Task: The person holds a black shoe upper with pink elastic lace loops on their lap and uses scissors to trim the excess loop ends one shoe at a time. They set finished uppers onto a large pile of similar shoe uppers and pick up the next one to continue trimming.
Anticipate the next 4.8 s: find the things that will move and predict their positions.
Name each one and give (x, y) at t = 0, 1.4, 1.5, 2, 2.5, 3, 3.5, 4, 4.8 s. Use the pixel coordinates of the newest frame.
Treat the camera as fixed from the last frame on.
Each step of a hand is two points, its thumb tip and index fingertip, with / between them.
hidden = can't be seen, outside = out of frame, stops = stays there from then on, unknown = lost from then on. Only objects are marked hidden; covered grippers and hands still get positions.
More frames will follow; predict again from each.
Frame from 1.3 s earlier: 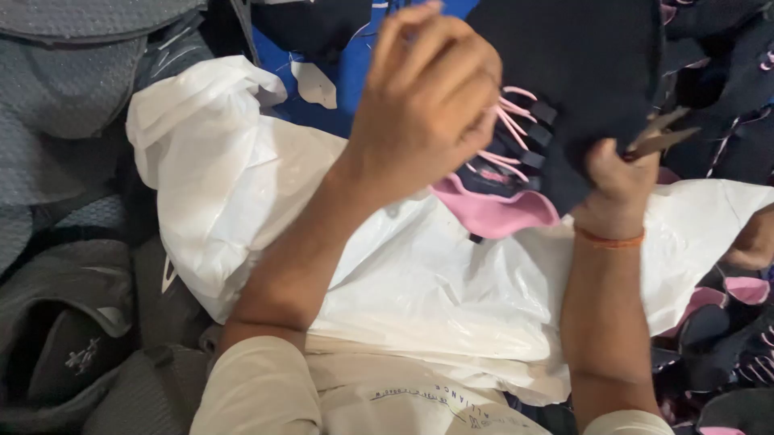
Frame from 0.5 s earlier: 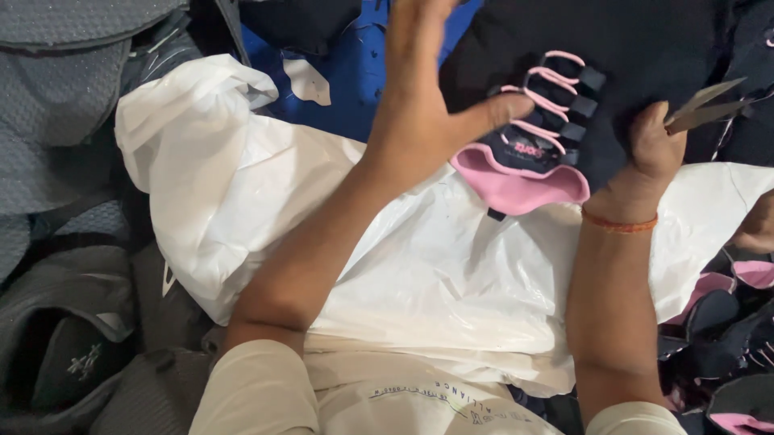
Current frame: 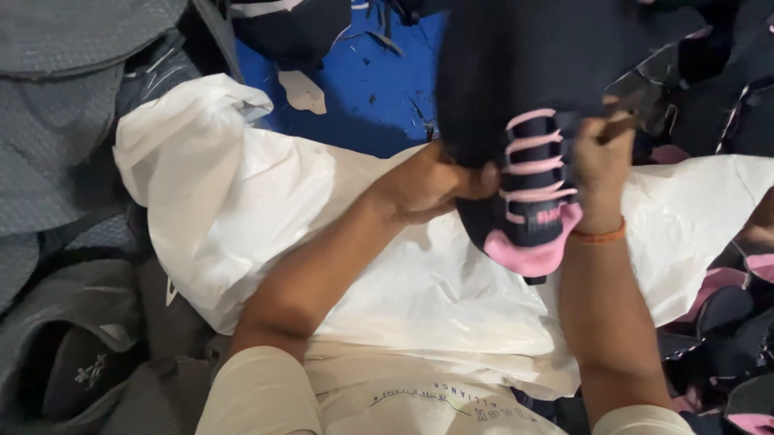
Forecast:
black shoe upper with pink laces: (526, 121) (516, 49) (507, 45) (517, 44) (511, 34) (542, 38) (515, 72) (522, 66) (493, 39)
red-handled thread snips (scissors): (619, 121) (648, 125) (643, 132) (635, 131) (591, 143) (677, 146) (627, 117) (625, 116) (496, 147)
left hand: (495, 179)/(512, 159) (475, 113)/(477, 80) (474, 111)/(476, 82) (475, 99)/(452, 63) (478, 113)/(503, 122) (481, 108)/(485, 111) (502, 159)/(502, 153) (504, 163)/(503, 155) (464, 121)/(443, 147)
right hand: (592, 120)/(602, 100) (574, 130)/(601, 109) (564, 129)/(595, 134) (561, 126)/(585, 135) (531, 134)/(560, 134) (569, 128)/(662, 111) (568, 104)/(588, 102) (573, 105)/(585, 103) (490, 166)/(512, 142)

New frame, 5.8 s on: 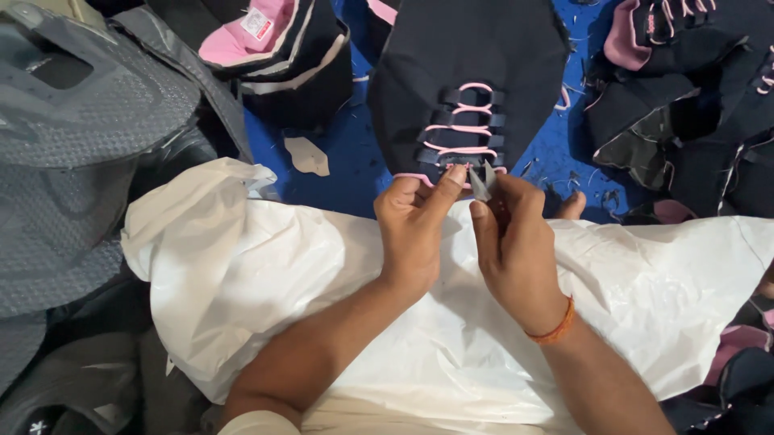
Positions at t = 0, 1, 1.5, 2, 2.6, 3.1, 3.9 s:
black shoe upper with pink laces: (472, 85) (478, 92) (467, 91) (486, 94) (476, 91) (474, 96) (525, 119)
red-handled thread snips (scissors): (486, 188) (502, 185) (492, 202) (497, 196) (495, 189) (499, 174) (593, 164)
left hand: (457, 174)/(455, 194) (468, 189)/(468, 210) (460, 184)/(463, 192) (471, 193)/(472, 211) (465, 185)/(461, 209) (466, 179)/(474, 187) (466, 161)/(448, 128)
right hand: (476, 208)/(500, 182) (491, 201)/(516, 186) (482, 220)/(504, 196) (487, 210)/(512, 190) (486, 206)/(506, 184) (494, 187)/(508, 173) (530, 154)/(596, 137)

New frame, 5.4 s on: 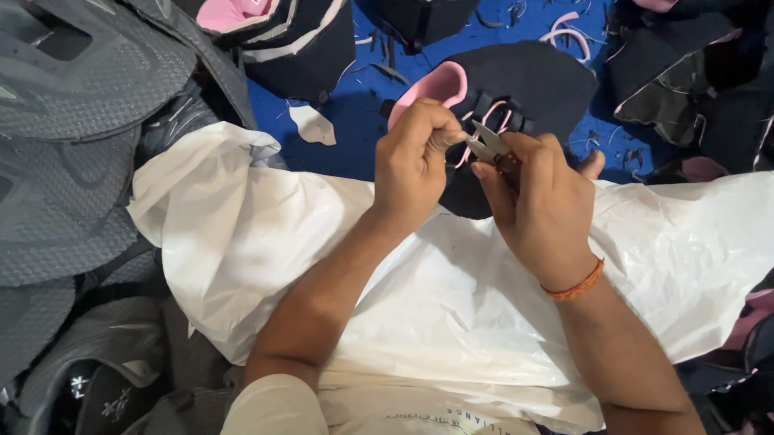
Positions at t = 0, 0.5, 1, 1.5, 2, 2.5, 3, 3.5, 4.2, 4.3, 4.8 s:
black shoe upper with pink laces: (514, 103) (518, 106) (521, 84) (519, 88) (526, 84) (522, 80) (498, 105) (502, 109) (498, 123) (499, 125) (494, 130)
red-handled thread snips (scissors): (493, 149) (513, 139) (504, 137) (506, 140) (512, 139) (506, 136) (498, 143) (498, 148) (494, 154) (494, 153) (485, 152)
left hand: (460, 123)/(450, 126) (445, 111)/(442, 90) (460, 122)/(461, 88) (459, 130)/(460, 96) (465, 131)/(471, 108) (469, 132)/(472, 104) (461, 129)/(453, 107) (452, 118)/(465, 99) (458, 128)/(474, 106) (460, 131)/(475, 109) (448, 125)/(464, 104)
right hand: (476, 170)/(507, 143) (502, 153)/(525, 136) (492, 160)/(522, 137) (494, 158)/(523, 142) (497, 159)/(525, 140) (507, 153)/(520, 132) (483, 166)/(518, 137) (483, 173)/(524, 148) (484, 170)/(511, 153) (488, 169)/(509, 157) (478, 168)/(503, 151)

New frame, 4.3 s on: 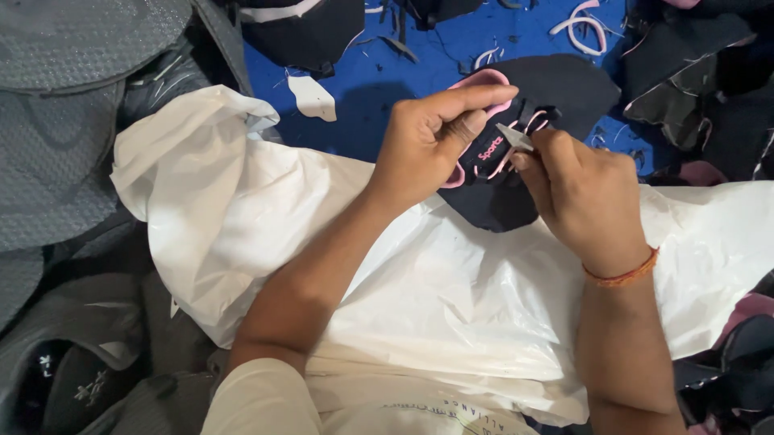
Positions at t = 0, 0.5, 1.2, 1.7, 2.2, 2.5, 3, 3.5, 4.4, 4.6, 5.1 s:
black shoe upper with pink laces: (532, 111) (527, 116) (527, 76) (574, 84) (598, 98) (601, 98) (554, 132) (557, 122) (543, 52) (558, 42) (549, 38)
red-handled thread snips (scissors): (520, 141) (512, 139) (601, 120) (696, 143) (737, 122) (747, 120) (704, 98) (726, 106) (678, 123) (683, 128) (617, 154)
left hand: (490, 115)/(508, 92) (479, 107)/(496, 86) (439, 83)/(448, 55) (477, 89)/(487, 101) (497, 136)/(511, 120) (451, 70)/(439, 61) (490, 170)/(480, 118) (509, 174)/(506, 140) (547, 152)/(549, 128) (447, 81)/(394, 29) (514, 101)/(497, 102)
right hand: (512, 158)/(536, 147) (502, 156)/(531, 139) (547, 121)/(592, 93) (581, 136)/(715, 68) (638, 133)/(664, 59) (646, 136)/(656, 79) (618, 126)/(614, 73) (635, 106)/(642, 97) (566, 122)/(621, 90) (571, 118)/(627, 105) (535, 140)/(583, 123)

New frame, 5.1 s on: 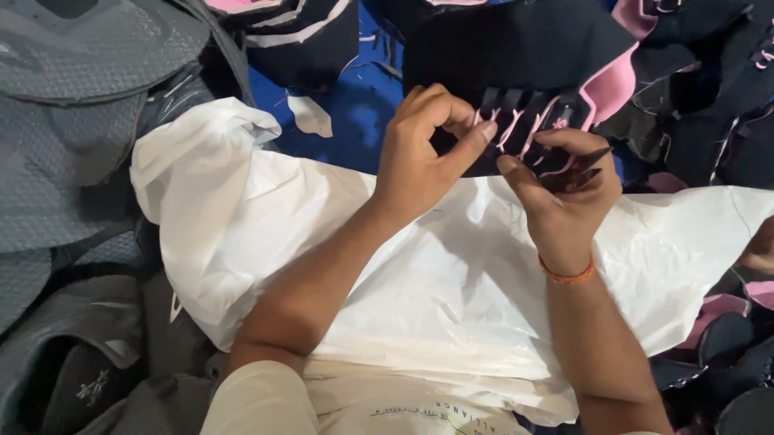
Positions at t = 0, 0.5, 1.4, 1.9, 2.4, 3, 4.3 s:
black shoe upper with pink laces: (514, 75) (513, 79) (501, 79) (495, 78) (496, 74) (544, 75) (472, 89)
red-handled thread snips (scissors): (578, 173) (595, 164) (547, 176) (548, 171) (553, 172) (628, 163) (562, 157)
left hand: (488, 127)/(473, 128) (480, 121)/(462, 120) (501, 136)/(482, 131) (479, 117)/(465, 120) (506, 137)/(494, 127) (432, 104)/(421, 97) (482, 130)/(480, 128)
right hand: (507, 162)/(548, 147) (518, 159)/(555, 139) (498, 159)/(523, 151) (502, 154)/(525, 148) (514, 154)/(543, 140) (583, 140)/(607, 138) (531, 152)/(536, 130)

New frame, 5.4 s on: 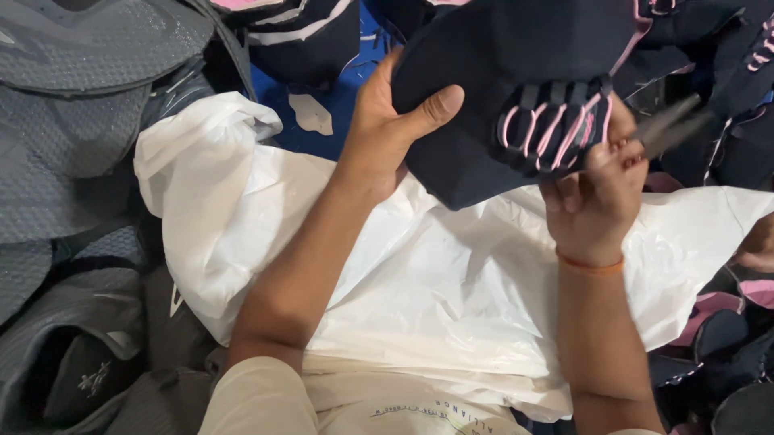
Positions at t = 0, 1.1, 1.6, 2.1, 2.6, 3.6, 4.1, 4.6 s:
black shoe upper with pink laces: (405, 14) (405, 14) outside outside (468, 12) (452, 44) (474, 40) (486, 44)
red-handled thread snips (scissors): (653, 133) hidden (478, 2) (525, 33) (598, 81) (607, 73) (592, 85) (594, 85)
left hand: (452, 94)/(445, 49) (410, 45)/(402, 44) (388, 35)/(383, 35) (393, 34)/(384, 15) (431, 91)/(429, 65) (437, 82)/(447, 54) (418, 61)/(447, 68) (432, 86)/(449, 72)
right hand: (596, 144)/(600, 97) outside (476, 14)/outside (546, 35)/(527, 42) (566, 93)/(549, 84) (593, 78)/(561, 72) (599, 81)/(551, 87) (583, 97)/(558, 92)

